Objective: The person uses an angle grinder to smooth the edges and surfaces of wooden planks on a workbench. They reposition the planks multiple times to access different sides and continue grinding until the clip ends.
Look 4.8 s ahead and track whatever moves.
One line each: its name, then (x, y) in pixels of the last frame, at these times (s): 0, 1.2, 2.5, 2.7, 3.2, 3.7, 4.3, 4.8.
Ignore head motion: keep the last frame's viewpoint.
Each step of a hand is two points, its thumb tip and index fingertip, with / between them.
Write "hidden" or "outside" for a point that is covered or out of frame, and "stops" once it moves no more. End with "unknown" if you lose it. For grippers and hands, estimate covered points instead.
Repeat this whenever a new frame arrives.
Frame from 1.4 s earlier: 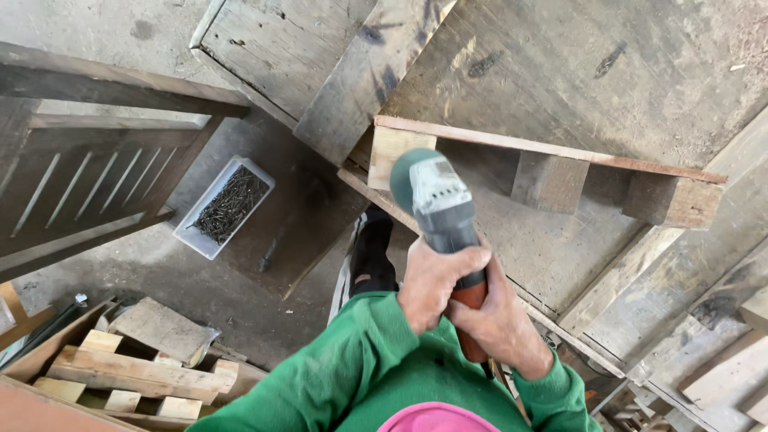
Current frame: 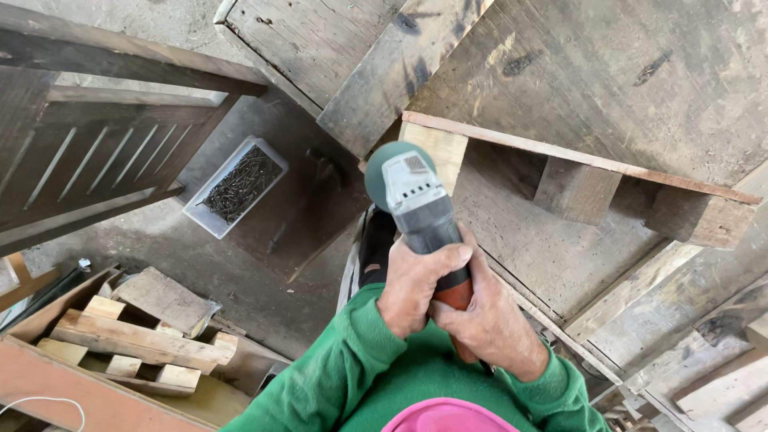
angle grinder with green disc: (431, 228) (451, 232) (445, 227) (441, 232) (453, 216) (448, 228) (450, 255) (586, 246)
left hand: (463, 253)/(459, 235) (483, 246)/(474, 226) (478, 254)/(473, 238) (473, 259)/(469, 241) (482, 236)/(476, 219) (477, 248)/(473, 231) (490, 277)/(480, 258) (614, 271)/(605, 256)
right hand: (438, 308)/(458, 224) (441, 295)/(471, 221) (447, 308)/(470, 229) (444, 308)/(467, 225) (450, 286)/(484, 210) (445, 297)/(476, 219) (460, 327)/(485, 249) (566, 314)/(612, 248)

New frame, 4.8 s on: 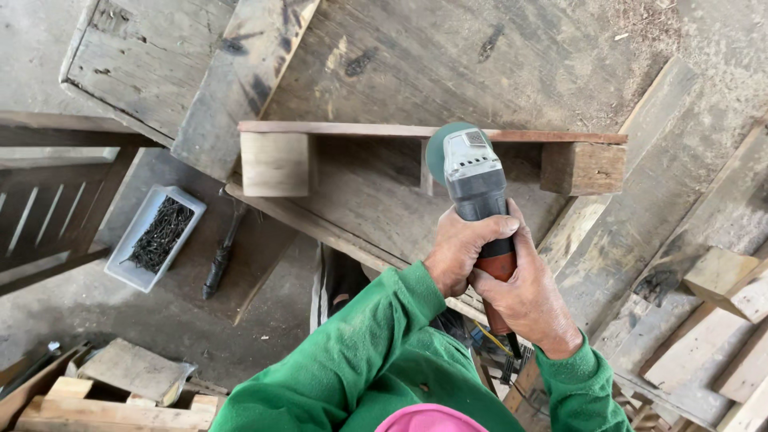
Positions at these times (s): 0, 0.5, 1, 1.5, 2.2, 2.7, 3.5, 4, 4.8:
angle grinder with green disc: (481, 205) (504, 204) (544, 214) (503, 225) (565, 216) (607, 223) (590, 208) (591, 204) (597, 221)
left hand: (508, 223)/(503, 211) (531, 222)/(523, 210) (573, 244)/(558, 225) (538, 249)/(528, 237) (600, 238)/(588, 228) (644, 245)/(631, 233) (629, 226)/(612, 215) (625, 224)/(606, 213) (636, 243)/(617, 228)
right hand: (474, 273)/(506, 202) (496, 267)/(527, 202) (520, 278)/(557, 219) (493, 290)/(522, 225) (553, 272)/(581, 217) (589, 277)/(615, 232) (574, 262)/(594, 210) (588, 256)/(594, 204) (587, 273)/(602, 223)

